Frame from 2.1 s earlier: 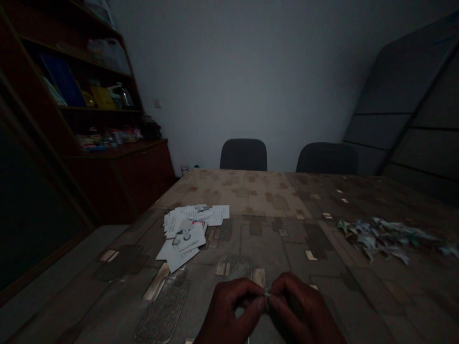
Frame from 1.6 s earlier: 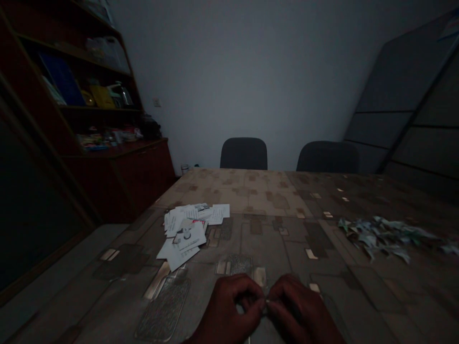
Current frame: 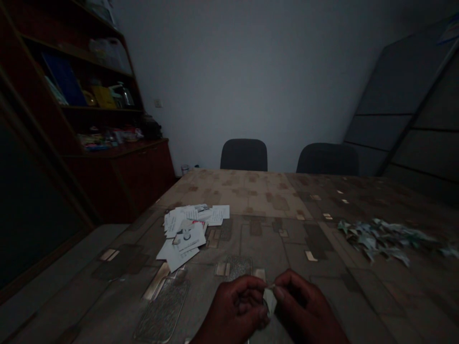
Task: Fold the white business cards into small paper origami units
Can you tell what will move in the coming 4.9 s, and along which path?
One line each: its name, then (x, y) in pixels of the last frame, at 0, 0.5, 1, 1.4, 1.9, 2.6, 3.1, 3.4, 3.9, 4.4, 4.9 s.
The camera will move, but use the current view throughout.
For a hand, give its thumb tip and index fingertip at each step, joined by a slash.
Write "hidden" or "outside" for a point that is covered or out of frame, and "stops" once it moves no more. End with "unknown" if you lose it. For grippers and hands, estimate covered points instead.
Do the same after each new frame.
folded white business card origami: (270, 299) (264, 298) (262, 297) (260, 292) (266, 288) (267, 289) (266, 290) (265, 292) (263, 288) (265, 292) (262, 293)
left hand: (269, 315)/(269, 296) (264, 300)/(261, 293) (258, 296)/(259, 291) (253, 292)/(259, 287) (256, 291)/(265, 293) (259, 300)/(266, 282) (253, 292)/(266, 291) (258, 290)/(263, 294) (250, 302)/(264, 287) (255, 302)/(264, 285) (261, 309)/(262, 279)
right hand: (274, 287)/(277, 300) (273, 286)/(272, 303) (273, 298)/(265, 298) (270, 298)/(270, 306) (272, 294)/(270, 291) (275, 289)/(272, 288) (271, 293)/(268, 289) (271, 295)/(270, 294) (276, 297)/(268, 303) (276, 302)/(267, 297) (273, 293)/(263, 291)

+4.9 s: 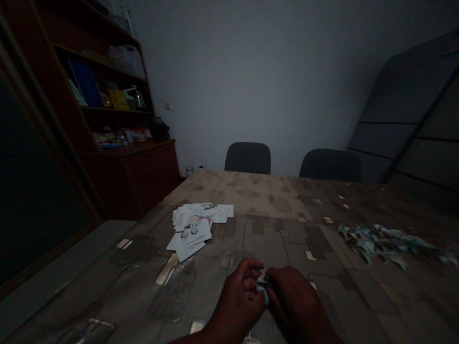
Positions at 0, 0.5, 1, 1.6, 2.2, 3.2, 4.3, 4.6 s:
folded white business card origami: (263, 285) (266, 285) (266, 287) (263, 288) (263, 287) (263, 293) (264, 295) (267, 301)
left hand: (262, 299)/(263, 273) (268, 303)/(266, 277) (278, 304)/(265, 279) (283, 305)/(275, 283) (277, 303)/(272, 275) (272, 298)/(277, 284) (267, 304)/(272, 284) (274, 298)/(279, 289)
right hand: (273, 285)/(264, 282) (281, 290)/(268, 288) (280, 289)/(264, 282) (272, 297)/(264, 290) (275, 293)/(270, 293) (274, 295)/(266, 284) (278, 296)/(272, 292) (274, 289)/(271, 295)

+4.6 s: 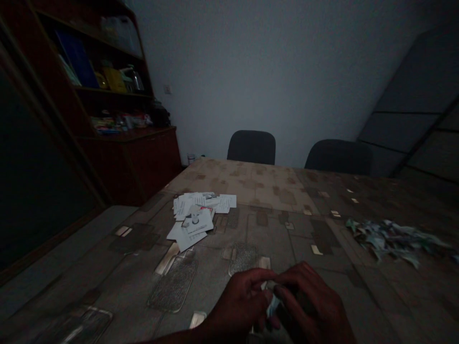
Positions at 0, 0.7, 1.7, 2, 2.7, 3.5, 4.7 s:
folded white business card origami: (272, 296) (269, 293) (271, 295) (272, 297) (268, 284) (267, 292) (271, 297)
left hand: (279, 294)/(283, 283) (274, 295)/(284, 284) (276, 280)/(270, 286) (275, 280)/(269, 284) (271, 269)/(264, 275) (273, 274)/(266, 282) (279, 283)/(272, 291)
right hand: (280, 285)/(276, 290) (275, 293)/(271, 290) (276, 284)/(275, 286) (278, 281)/(278, 291) (278, 275)/(275, 285) (274, 285)/(275, 287) (275, 279)/(282, 292)

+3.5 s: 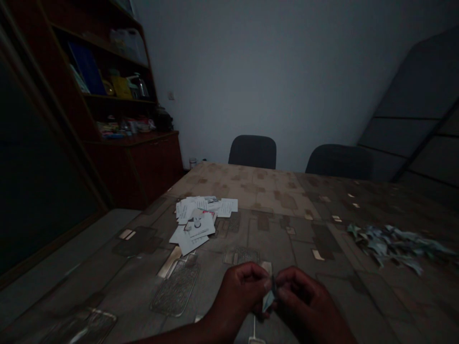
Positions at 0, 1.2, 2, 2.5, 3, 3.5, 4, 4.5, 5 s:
folded white business card origami: (269, 297) (273, 302) (271, 291) (271, 287) (271, 286) (272, 285) (274, 288) (274, 280) (275, 283)
left hand: (275, 278)/(268, 287) (281, 287)/(274, 296) (273, 302)/(271, 284) (280, 297)/(275, 296) (278, 295)/(273, 295) (278, 287)/(268, 297) (278, 285)/(265, 295) (275, 281)/(260, 292) (277, 284)/(262, 293)
right hand: (276, 290)/(277, 292) (277, 284)/(283, 297) (277, 286)/(282, 297) (279, 287)/(281, 300) (278, 282)/(280, 297) (275, 285)/(276, 287) (276, 278)/(279, 293) (282, 273)/(276, 273) (282, 273)/(284, 284)

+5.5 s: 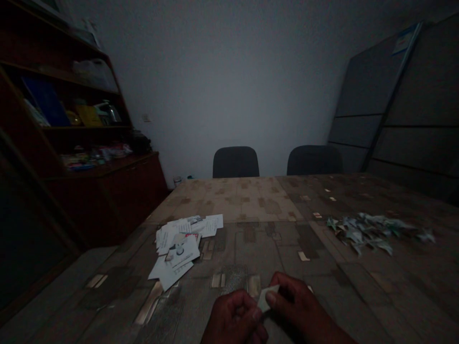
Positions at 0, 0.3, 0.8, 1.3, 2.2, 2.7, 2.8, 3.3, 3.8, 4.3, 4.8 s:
folded white business card origami: (265, 298) (265, 296) (264, 297) (264, 297) (259, 290) (264, 299) (264, 301) (264, 293) (265, 300) stops
left hand: (263, 307)/(254, 321) (261, 303)/(254, 320) (263, 303)/(256, 316) (261, 302)/(253, 319) (256, 292)/(253, 310) (257, 291)/(259, 292) (257, 293)/(260, 295) (260, 296)/(254, 301) (267, 310)/(258, 301) (261, 316)/(264, 294) (265, 307)/(266, 291)
right hand: (266, 292)/(273, 304) (267, 291)/(274, 303) (269, 282)/(276, 304) (275, 270)/(283, 293) (275, 273)/(273, 296) (271, 288)/(271, 286) (272, 289)/(270, 287) (273, 288)/(272, 283) (272, 295)/(267, 292) (272, 297)/(268, 295) (272, 290)/(269, 291)

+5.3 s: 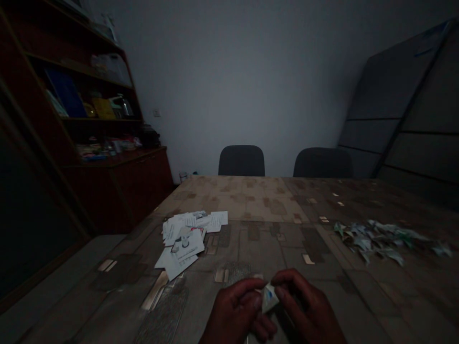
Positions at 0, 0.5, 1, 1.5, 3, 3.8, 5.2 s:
left hand: (263, 294)/(266, 285) (263, 291)/(265, 286) (268, 298)/(258, 310) (261, 296)/(255, 299) (256, 290)/(262, 288) (264, 306)/(264, 288) (264, 297)/(262, 288)
right hand: (278, 287)/(273, 291) (277, 285)/(272, 291) (270, 296)/(271, 298) (272, 290)/(272, 302) (267, 300)/(264, 289) (270, 292)/(267, 287) (273, 300)/(266, 296)

